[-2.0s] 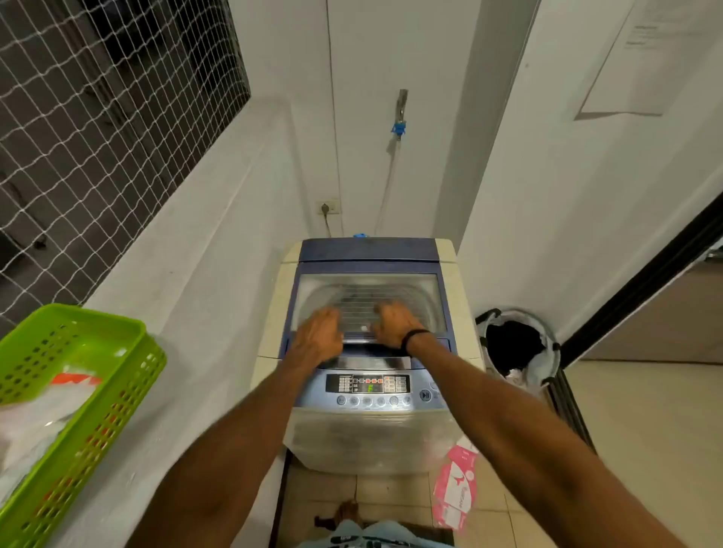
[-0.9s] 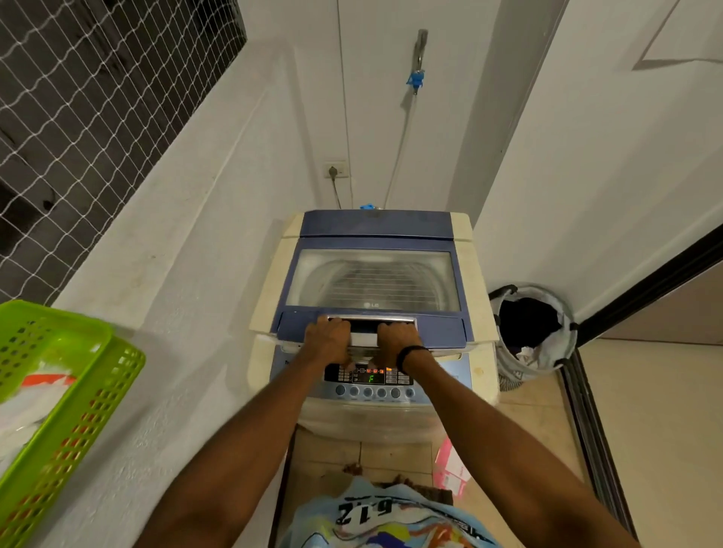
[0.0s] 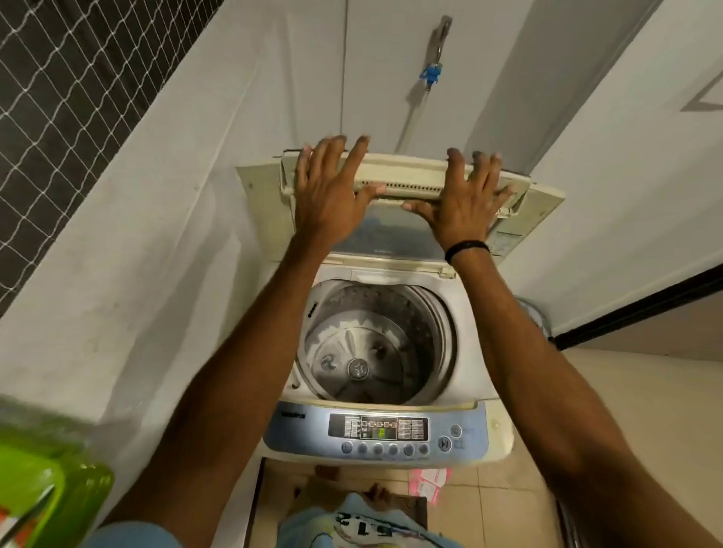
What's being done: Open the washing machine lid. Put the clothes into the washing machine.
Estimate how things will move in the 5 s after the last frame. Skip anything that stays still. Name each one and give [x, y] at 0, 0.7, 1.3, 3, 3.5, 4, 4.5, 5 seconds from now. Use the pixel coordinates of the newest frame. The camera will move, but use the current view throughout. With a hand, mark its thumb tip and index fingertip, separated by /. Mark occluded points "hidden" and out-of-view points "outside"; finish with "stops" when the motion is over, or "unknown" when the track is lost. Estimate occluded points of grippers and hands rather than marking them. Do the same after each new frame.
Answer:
washing machine lid: [393, 220] [387, 207] [387, 221] stops
black garment: [516, 340] [516, 340] [516, 340] [504, 326] [494, 332] [558, 305] [595, 258] [593, 162]
left hand: [380, 184]/[359, 141] [376, 157]/[346, 123] [385, 250]/[358, 219] [519, 370]/[513, 371] [528, 357]/[522, 356] [606, 314]/[576, 297] outside outside
right hand: [404, 204]/[450, 160] [406, 191]/[455, 164] [437, 290]/[438, 267] [525, 331]/[524, 336] [530, 331]/[527, 329] [669, 276]/[661, 270] [706, 252]/[687, 213] [685, 243]/[642, 202]

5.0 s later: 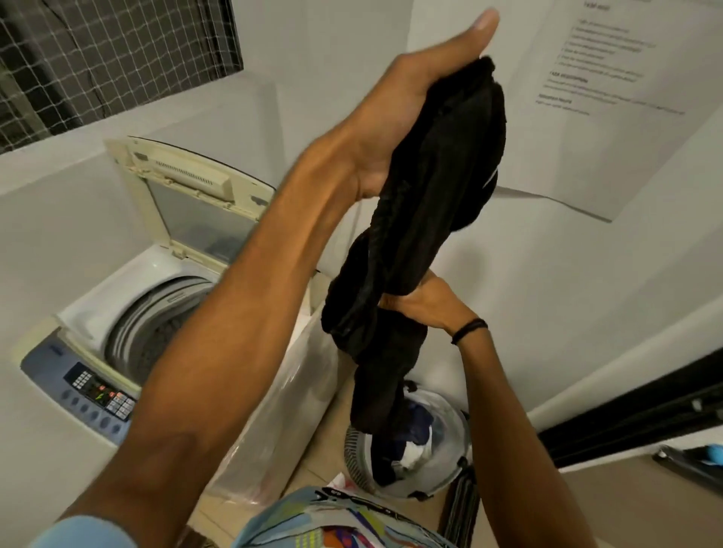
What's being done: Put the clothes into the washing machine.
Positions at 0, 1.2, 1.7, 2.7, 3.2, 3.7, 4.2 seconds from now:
black garment: [412, 226] [173, 176] [145, 181] [220, 376] stops
blue, navy and grey garment: [404, 435] [404, 435] [404, 435] [404, 435] [404, 435] [400, 420] [408, 400]
left hand: [489, 47]/[488, 124] [81, 192]/[71, 179] [146, 238]/[130, 239] [235, 342]/[238, 342] [380, 434]/[375, 439] [381, 458]/[384, 457] [378, 457]/[373, 458]
right hand: [372, 297]/[393, 260] [82, 39]/[73, 7] [25, 19]/outside [274, 333]/[280, 333] [426, 425]/[423, 424] [407, 431]/[412, 421] [417, 417]/[416, 417]

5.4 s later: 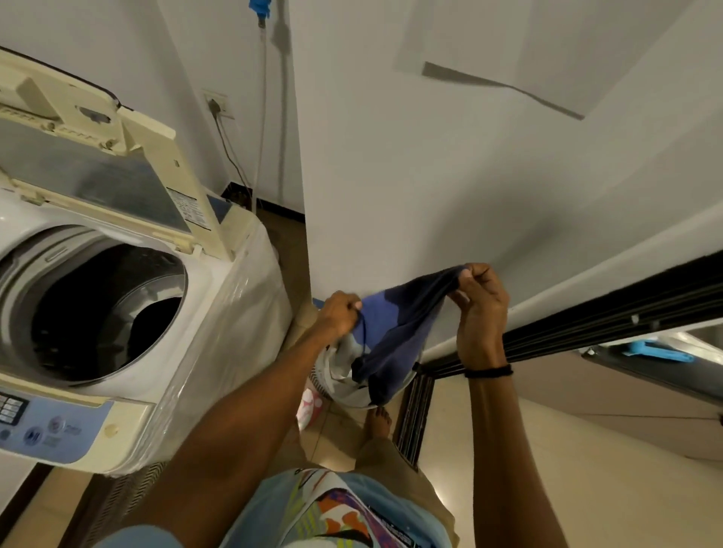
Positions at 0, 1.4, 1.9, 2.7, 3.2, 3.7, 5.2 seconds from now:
blue, navy and grey garment: [395, 325] [111, 129] outside [120, 301] hidden hidden hidden
white garment: hidden [363, 351] [363, 351] [363, 351] [363, 351] [357, 344] [140, 255]
left hand: [352, 306]/[360, 314] [79, 228]/[46, 139] outside [252, 310]/[254, 304] [353, 352]/[350, 351] [345, 363]/[335, 352] outside
right hand: [456, 276]/[455, 275] [87, 112]/[90, 74] outside [285, 313]/[285, 325] [371, 353]/[371, 363] [362, 338]/[363, 347] [47, 226]/[41, 214]

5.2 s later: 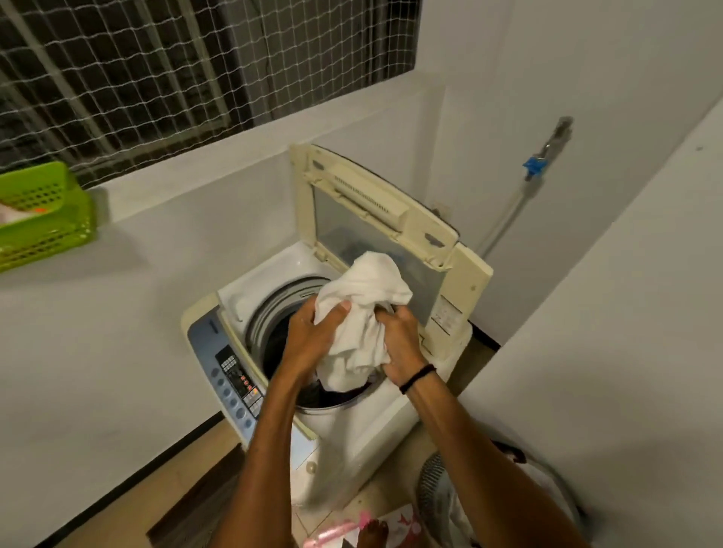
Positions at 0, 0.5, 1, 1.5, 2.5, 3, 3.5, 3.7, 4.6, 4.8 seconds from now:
white garment: [359, 319] [323, 372] [323, 372] [323, 372] [323, 372] [323, 372] [323, 372] [323, 372] hidden hidden
small white garment with metal button: hidden [494, 492] [494, 492] [482, 495] [475, 537] [498, 529] [505, 444] [447, 390] hidden hidden
left hand: [346, 303]/[341, 297] [401, 389]/[402, 378] [490, 510]/[487, 507] [488, 499]/[471, 505] [477, 502]/[474, 504] [502, 506]/[491, 508] [489, 430]/[487, 421] [423, 382]/[428, 371] [483, 454]/[483, 451] [498, 507]/[491, 496]
right hand: [371, 303]/[368, 293] [424, 404]/[418, 405] [509, 526]/[504, 528] [481, 514]/[485, 518] [488, 517]/[476, 518] [493, 524]/[488, 515] [492, 449]/[485, 427] [435, 397]/[429, 367] [486, 453]/[480, 450] [509, 518]/[502, 519]

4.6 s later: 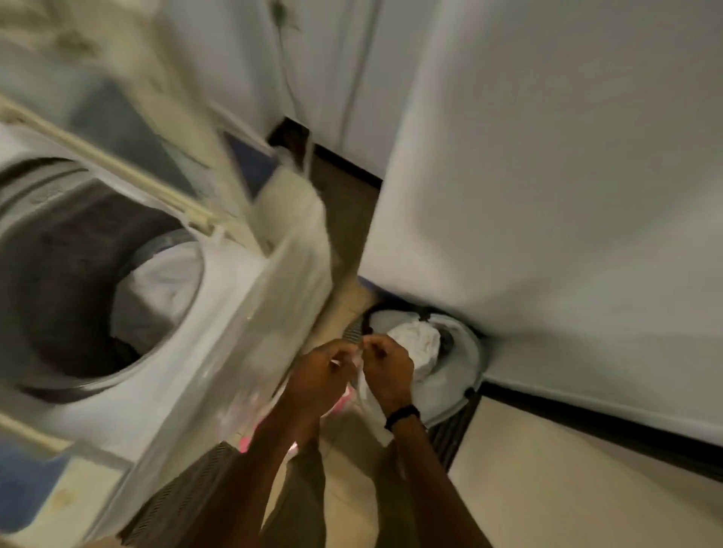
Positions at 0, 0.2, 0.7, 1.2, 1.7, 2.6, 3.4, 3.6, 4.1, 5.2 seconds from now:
white garment: [413, 345] [413, 345] [407, 346] [432, 356] [409, 353] [476, 471] outside hidden outside hidden
left hand: [356, 358]/[359, 350] [398, 381]/[393, 369] [387, 377]/[385, 369] [411, 382]/[397, 356] [392, 379]/[387, 363] [428, 424]/[431, 407] outside unknown
right hand: [367, 347]/[361, 345] [413, 381]/[406, 385] [410, 366]/[420, 361] [438, 373]/[439, 370] [400, 377]/[415, 382] [500, 416]/[478, 433] outside outside [67, 302]/[104, 280] [420, 377]/[427, 376]

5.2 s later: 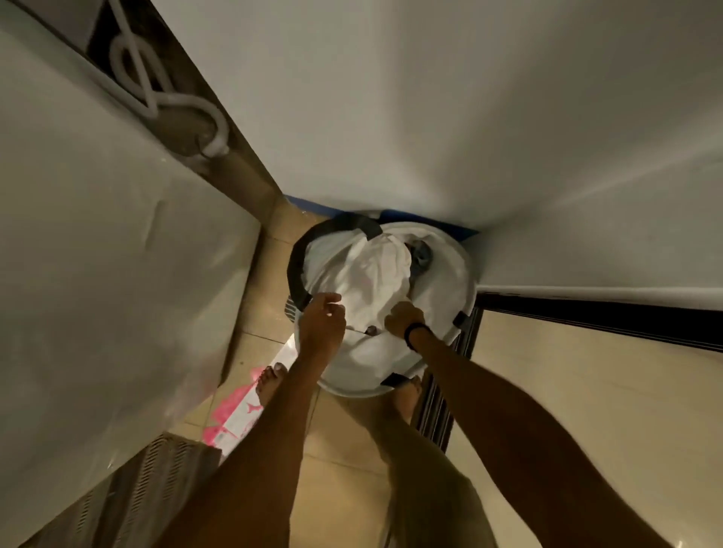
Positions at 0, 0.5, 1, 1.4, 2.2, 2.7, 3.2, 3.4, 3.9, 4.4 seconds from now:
white collared shirt: [371, 277] [367, 278] [369, 302] hidden hidden hidden hidden hidden hidden hidden
left hand: [338, 311]/[342, 302] [341, 314]/[345, 307] [350, 316]/[352, 306] [343, 380]/[338, 390] unknown
right hand: [386, 313]/[400, 308] [384, 275]/[390, 283] [389, 292]/[397, 296] unknown

